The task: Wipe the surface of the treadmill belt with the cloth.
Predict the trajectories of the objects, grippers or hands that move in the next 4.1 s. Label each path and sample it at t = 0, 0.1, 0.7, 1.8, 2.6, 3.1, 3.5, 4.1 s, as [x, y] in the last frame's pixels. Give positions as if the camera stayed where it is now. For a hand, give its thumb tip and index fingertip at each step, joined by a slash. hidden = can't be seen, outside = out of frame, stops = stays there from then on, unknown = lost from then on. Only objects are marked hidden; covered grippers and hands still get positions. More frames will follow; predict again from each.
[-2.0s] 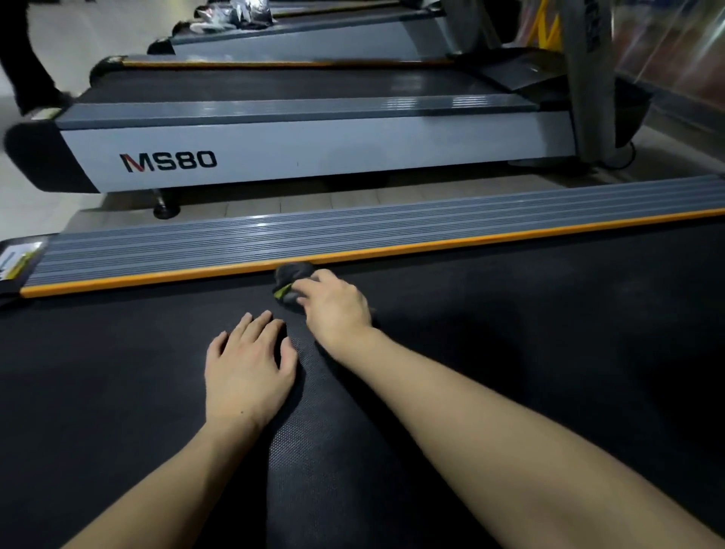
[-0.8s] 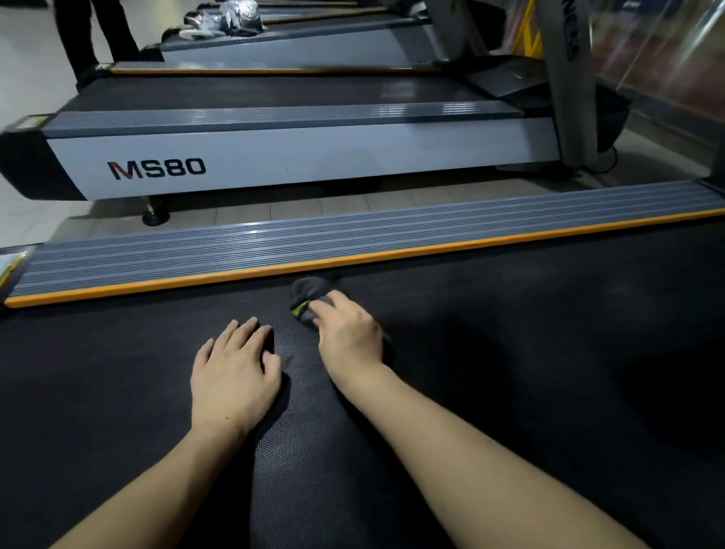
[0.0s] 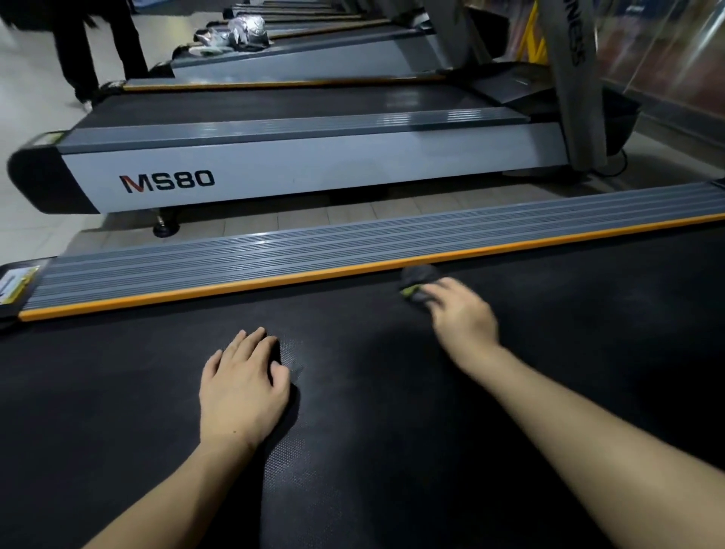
dark gray and green cloth: [419, 284] [436, 276] [435, 275] [421, 294] [424, 272] [428, 274] [392, 352] [394, 362]
right hand: [431, 303]/[423, 289] [439, 290]/[436, 279] [438, 290]/[437, 279] [432, 313]/[425, 295] [427, 287]/[425, 275] [435, 289]/[430, 274] [416, 366]/[402, 347] [419, 373]/[407, 357]

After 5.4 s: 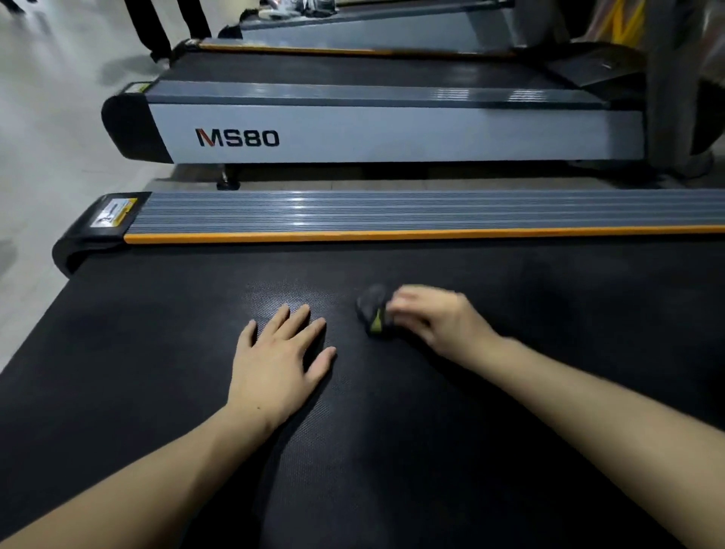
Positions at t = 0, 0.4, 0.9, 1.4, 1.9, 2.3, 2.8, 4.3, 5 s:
dark gray and green cloth: [377, 310] [361, 333] [350, 316] [347, 314] [372, 310] [401, 398] [449, 452] [478, 262] [482, 344]
left hand: [331, 348]/[321, 322] [325, 346]/[316, 326] [314, 341]/[314, 328] [293, 376]/[298, 348] [324, 433]/[319, 393] [346, 394]/[348, 366] [383, 366]/[382, 342] [403, 359]/[400, 338] [410, 503]/[404, 460]
right hand: [395, 314]/[389, 306] [381, 347]/[375, 333] [368, 325]/[362, 313] [358, 318]/[355, 308] [385, 312]/[379, 302] [428, 402]/[417, 386] [483, 461]/[465, 439] [489, 267]/[485, 255] [499, 358]/[490, 340]

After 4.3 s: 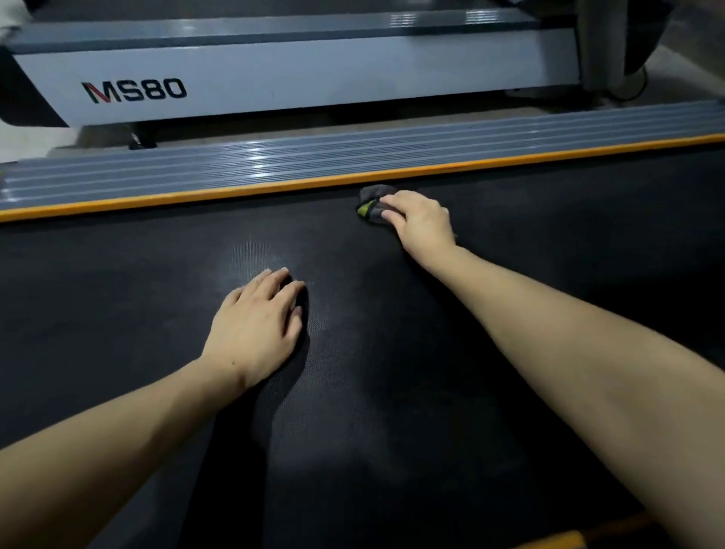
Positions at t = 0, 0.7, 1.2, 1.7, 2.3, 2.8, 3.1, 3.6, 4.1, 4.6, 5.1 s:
dark gray and green cloth: [376, 205] [369, 285] [343, 452] [324, 489] [323, 389] [322, 419] [318, 367] [279, 407] [274, 471] [270, 454] [239, 532]
left hand: [294, 309]/[296, 289] [284, 436]/[289, 401] [261, 486]/[261, 444] [187, 540]/[199, 484] [186, 535]/[194, 490] [193, 538]/[192, 489] [191, 538]/[191, 493] [189, 541]/[189, 501] [181, 538]/[182, 499] outside/[148, 509] outside/[127, 516]
right hand: [385, 209]/[383, 197] [384, 297]/[378, 281] [373, 453]/[360, 431] [358, 508]/[341, 483] [341, 374]/[334, 352] [335, 432]/[325, 396] [329, 385]/[324, 339] [296, 444]/[293, 392] [302, 483]/[284, 450] [299, 466]/[282, 431] outside/[257, 524]

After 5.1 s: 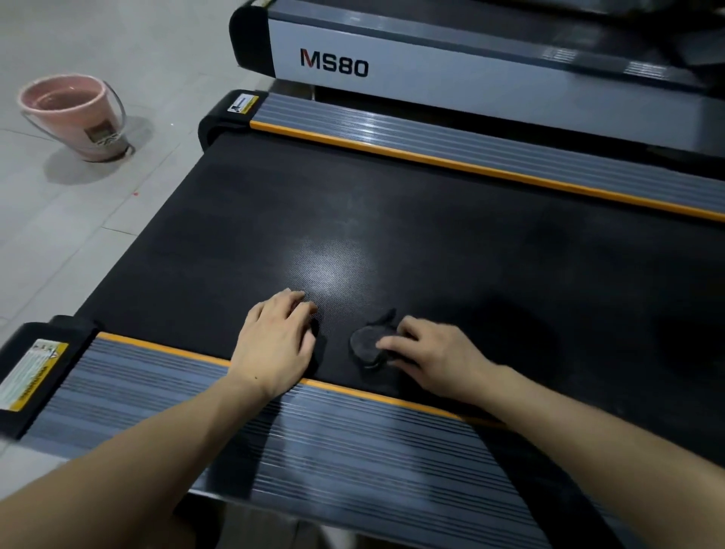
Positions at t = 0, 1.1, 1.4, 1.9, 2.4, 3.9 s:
dark gray and green cloth: [374, 343] [373, 258] [369, 251] [338, 298] [343, 264] [403, 377]
left hand: [305, 328]/[309, 312] [290, 326]/[293, 307] stops
right hand: [391, 362]/[384, 344] [376, 270]/[386, 232] [372, 259]/[376, 233] [347, 298]/[347, 278] [349, 272]/[351, 252] [417, 378]/[404, 356]

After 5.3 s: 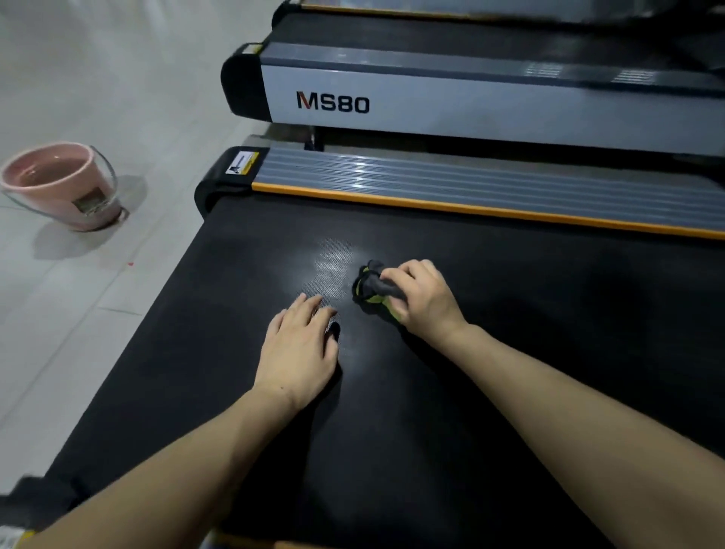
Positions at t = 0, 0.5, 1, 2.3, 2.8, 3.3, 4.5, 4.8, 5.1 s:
dark gray and green cloth: [377, 288] [370, 245] [354, 220] [299, 245] [325, 218] [342, 214] [350, 232] [298, 308] [310, 247]
left hand: [328, 334]/[331, 314] [291, 278]/[296, 265] [266, 284]/[275, 275] [248, 280]/[252, 272] [246, 281]/[251, 270] [248, 282]/[254, 272] [258, 305]/[256, 273] [238, 305]/[240, 277] [234, 305]/[224, 268]
right hand: [393, 297]/[390, 281] [374, 253]/[377, 239] [359, 228]/[363, 216] [309, 252]/[308, 235] [334, 226]/[334, 211] [347, 220]/[350, 205] [358, 239]/[360, 225] [311, 308]/[307, 292] [320, 253]/[321, 240]

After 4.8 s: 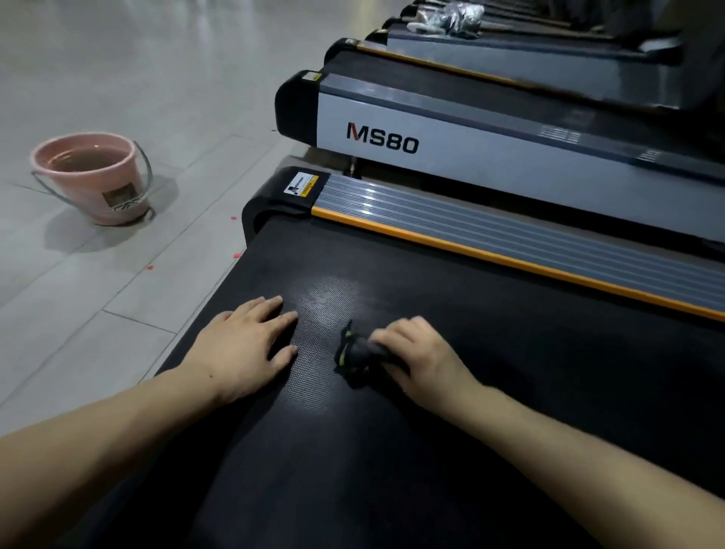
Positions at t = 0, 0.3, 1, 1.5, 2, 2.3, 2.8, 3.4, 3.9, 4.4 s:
dark gray and green cloth: [362, 355] [375, 285] [318, 335] [304, 323] [318, 331] [317, 321] [288, 394] [368, 338] [380, 368] [397, 414]
left hand: [301, 344]/[297, 308] [296, 343]/[280, 295] [292, 344]/[281, 296] [291, 342]/[281, 295] [288, 342]/[280, 297] [259, 346]/[270, 316] [233, 390]/[242, 354] [298, 478]/[296, 410] [304, 464]/[303, 402] [314, 490]/[315, 438]
right hand: [378, 358]/[374, 338] [386, 294]/[388, 280] [332, 352]/[328, 332] [318, 333]/[318, 316] [329, 345]/[333, 325] [328, 328]/[326, 312] [307, 406]/[306, 381] [376, 354]/[381, 335] [390, 380]/[393, 356] [408, 427]/[411, 402]

